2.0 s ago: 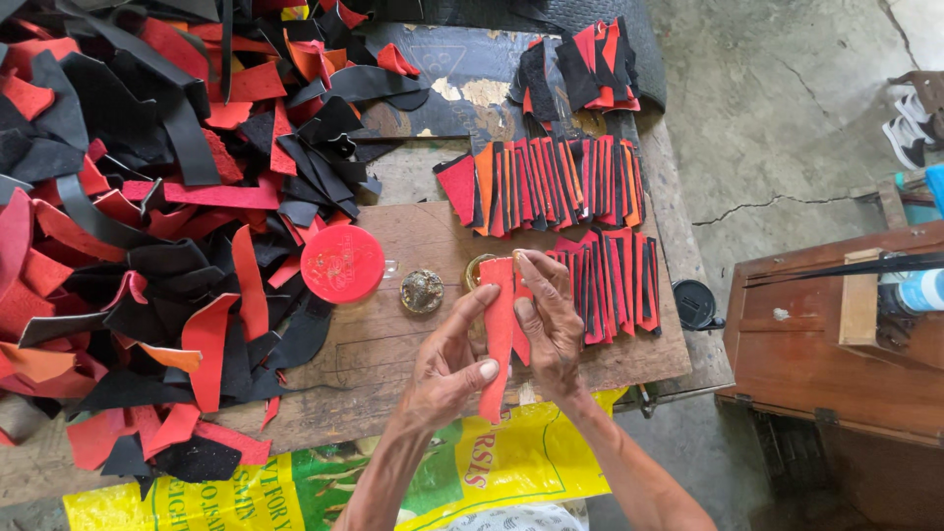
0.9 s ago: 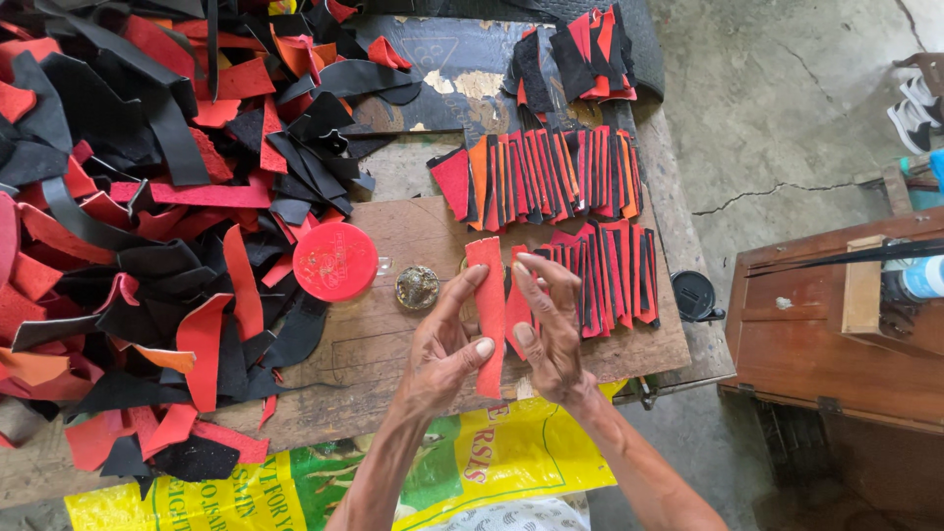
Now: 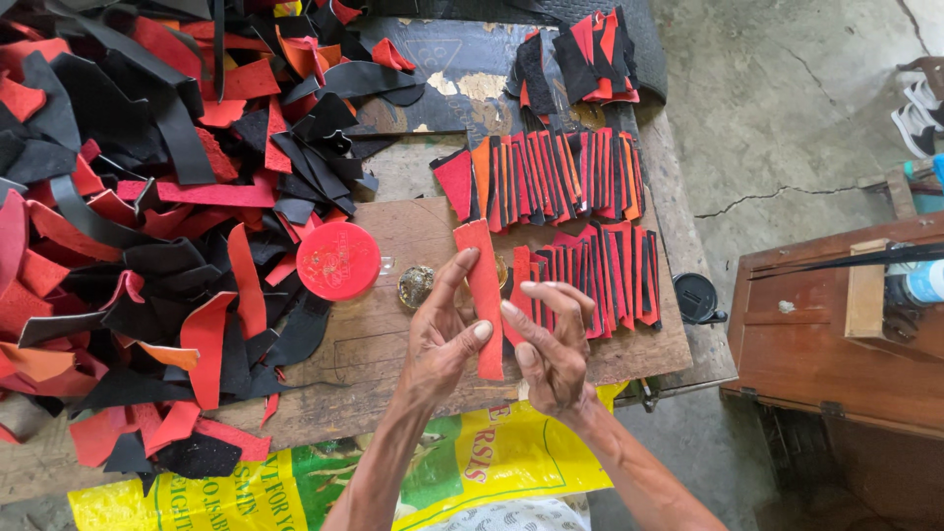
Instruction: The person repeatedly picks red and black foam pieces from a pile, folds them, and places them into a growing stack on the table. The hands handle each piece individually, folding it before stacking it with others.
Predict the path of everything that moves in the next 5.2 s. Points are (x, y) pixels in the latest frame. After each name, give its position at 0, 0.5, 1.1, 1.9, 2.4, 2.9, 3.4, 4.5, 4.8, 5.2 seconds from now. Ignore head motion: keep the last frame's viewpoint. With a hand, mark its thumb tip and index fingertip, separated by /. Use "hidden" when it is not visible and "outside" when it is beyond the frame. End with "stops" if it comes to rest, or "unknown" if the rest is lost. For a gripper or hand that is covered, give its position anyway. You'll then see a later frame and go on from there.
orange-red foam strip: (482, 296) (493, 279) (484, 262) (481, 260) (484, 264) (477, 259) (469, 252) (524, 283) (532, 181) (568, 50)
left hand: (491, 327)/(474, 256) (502, 334)/(489, 260) (501, 315)/(476, 241) (498, 310)/(470, 236) (500, 313)/(475, 238) (492, 307)/(465, 236) (486, 302)/(458, 229) (489, 357)/(510, 275) (466, 287)/(476, 214) (538, 109)/(537, 64)
right hand: (519, 340)/(508, 299) (525, 335)/(513, 297) (522, 346)/(515, 299) (521, 340)/(510, 299) (523, 329)/(509, 286) (519, 339)/(509, 301) (515, 343)/(508, 304) (531, 292)/(526, 248) (658, 253)/(664, 212) (627, 285)/(634, 247)

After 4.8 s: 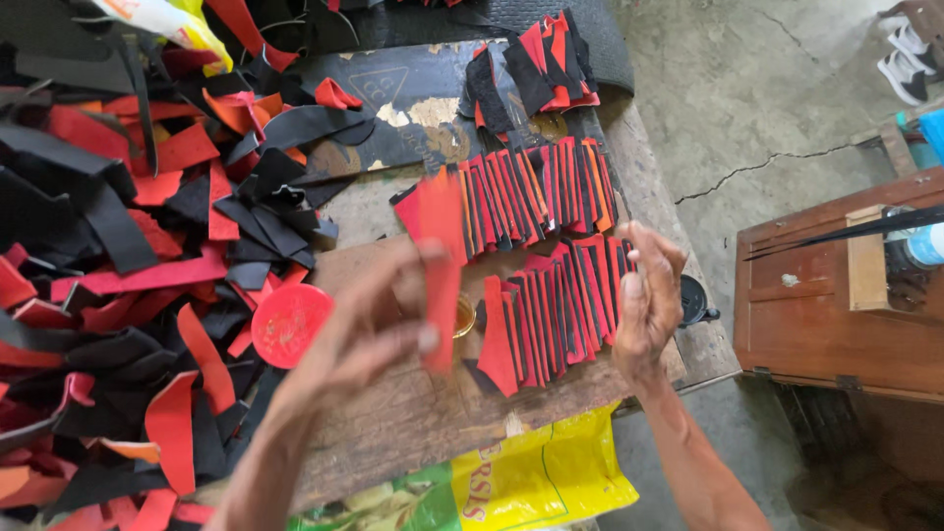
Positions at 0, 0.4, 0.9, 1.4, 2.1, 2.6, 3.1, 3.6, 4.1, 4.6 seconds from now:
orange-red foam strip: (440, 271) (504, 76) (509, 67) (510, 68) (485, 94) stops
black rectangular foam strip: (527, 78) (527, 78) (527, 78) (527, 78) (527, 78) (538, 87) (524, 46) (432, 153) (369, 328) (408, 382)
left hand: (424, 346)/(427, 266) (495, 126)/(487, 81) (503, 119)/(491, 88) (503, 133)/(491, 83) (527, 95)/(515, 64) (538, 106)/(515, 37) (518, 16)/outside (441, 147)/(427, 83) (383, 337)/(363, 270) (420, 392)/(409, 329)
right hand: (621, 280)/(622, 237) (598, 311)/(600, 271) (588, 307)/(592, 267) (584, 300)/(589, 261) (592, 277)/(603, 236) (591, 284)/(599, 246) (549, 303)/(538, 280) (496, 326)/(461, 321) (497, 330)/(464, 327) (497, 325)/(473, 332)

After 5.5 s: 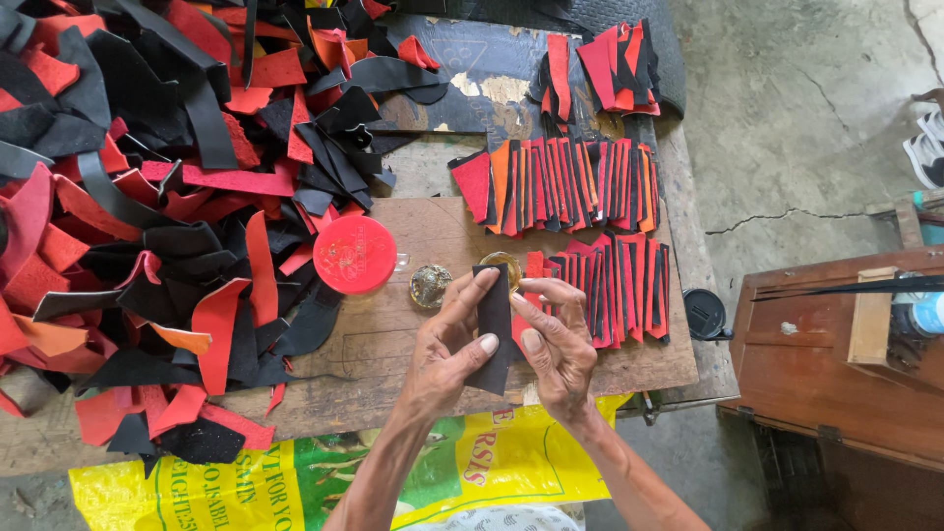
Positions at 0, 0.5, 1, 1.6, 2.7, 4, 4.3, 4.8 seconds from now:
black rectangular foam strip: (493, 329) (493, 316) (489, 312) (488, 294) (516, 323) (518, 190) (548, 76) (548, 95)
left hand: (497, 344)/(493, 275) (499, 336)/(490, 266) (497, 329)/(481, 260) (502, 330)/(484, 263) (506, 362)/(517, 293) (508, 236)/(512, 181) (549, 94)/(548, 58) (546, 101)/(546, 74)
right hand: (525, 329)/(518, 291) (525, 347)/(515, 313) (521, 349)/(514, 310) (524, 353)/(519, 308) (547, 325)/(539, 267) (587, 342)/(573, 303) (600, 326)/(595, 291) (599, 305)/(599, 274)

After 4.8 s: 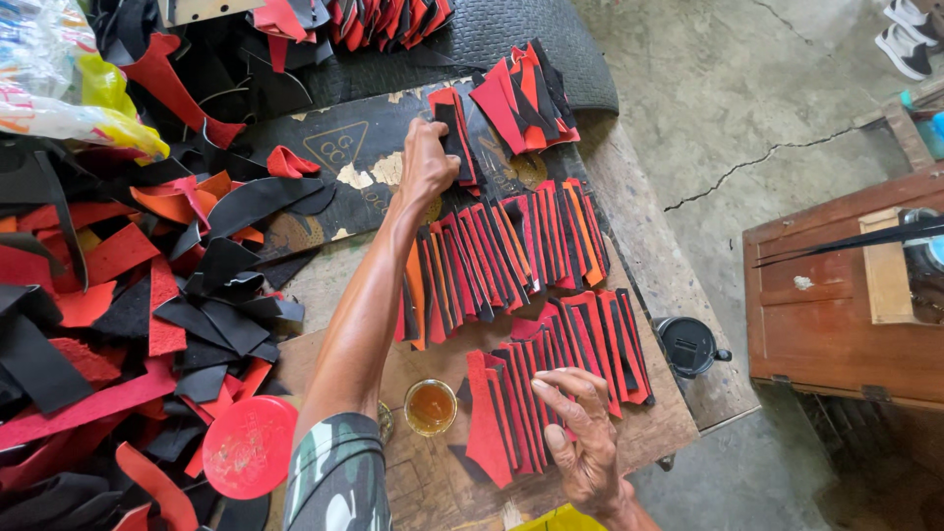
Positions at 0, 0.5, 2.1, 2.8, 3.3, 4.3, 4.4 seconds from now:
red tapered foam strip: (497, 114) (497, 114) hidden (374, 481) outside outside outside
right hand: (545, 427)/(538, 383) (580, 350)/(574, 311) (503, 425)/(469, 415) (468, 428)/(438, 431) (454, 473)/(435, 454) (477, 500)/(464, 448) (479, 495)/(466, 445)

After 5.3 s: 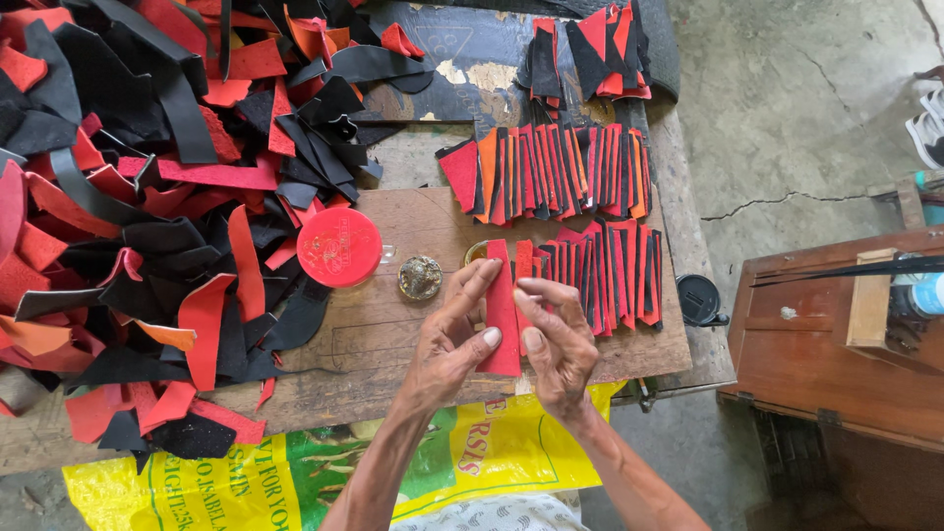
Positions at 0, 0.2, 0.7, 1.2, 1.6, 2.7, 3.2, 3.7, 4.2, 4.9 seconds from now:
red tapered foam strip: (500, 310) (493, 302) (484, 296) (475, 285) (475, 283) (519, 296) (514, 151) (571, 51) (568, 54) (551, 67)
left hand: (500, 336)/(495, 264) (494, 327)/(485, 256) (493, 323)/(473, 246) (490, 315)/(461, 237) (489, 314)/(460, 237) (513, 339)/(503, 255) (502, 205)/(482, 145) (545, 85)/(549, 44) (537, 92)/(541, 65) (579, 84)/(571, 16)
right hand: (527, 330)/(519, 295) (534, 338)/(518, 314) (522, 341)/(514, 305) (520, 352)/(513, 320) (509, 353)/(509, 318) (544, 352)/(529, 296) (591, 327)/(578, 298) (595, 302)/(597, 273) (596, 281)/(597, 255) (602, 280)/(603, 256)

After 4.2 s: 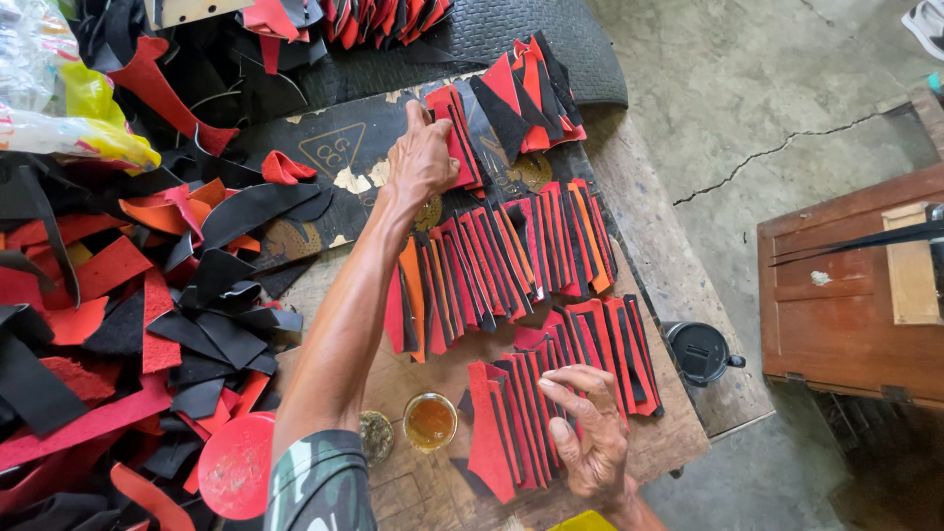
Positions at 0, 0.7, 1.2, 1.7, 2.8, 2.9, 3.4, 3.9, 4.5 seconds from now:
red tapered foam strip: (453, 142) (438, 162) stops
black tapered foam strip: (500, 121) (500, 121) (501, 124) (497, 118) outside outside outside outside outside
left hand: (447, 164)/(442, 132) (495, 129)/(462, 62) (484, 113)/(474, 38) (449, 59)/(443, 90) outside/(342, 473) outside/(337, 477) outside/(362, 477) outside/(388, 471) outside/(409, 473)
right hand: (552, 419)/(546, 384) (560, 408)/(556, 373) (556, 406)/(553, 371) (498, 446)/(464, 434) (471, 440)/(424, 435) (472, 447)/(428, 447) (469, 453)/(434, 454) (468, 455)/(441, 466) (444, 529)/(428, 465)

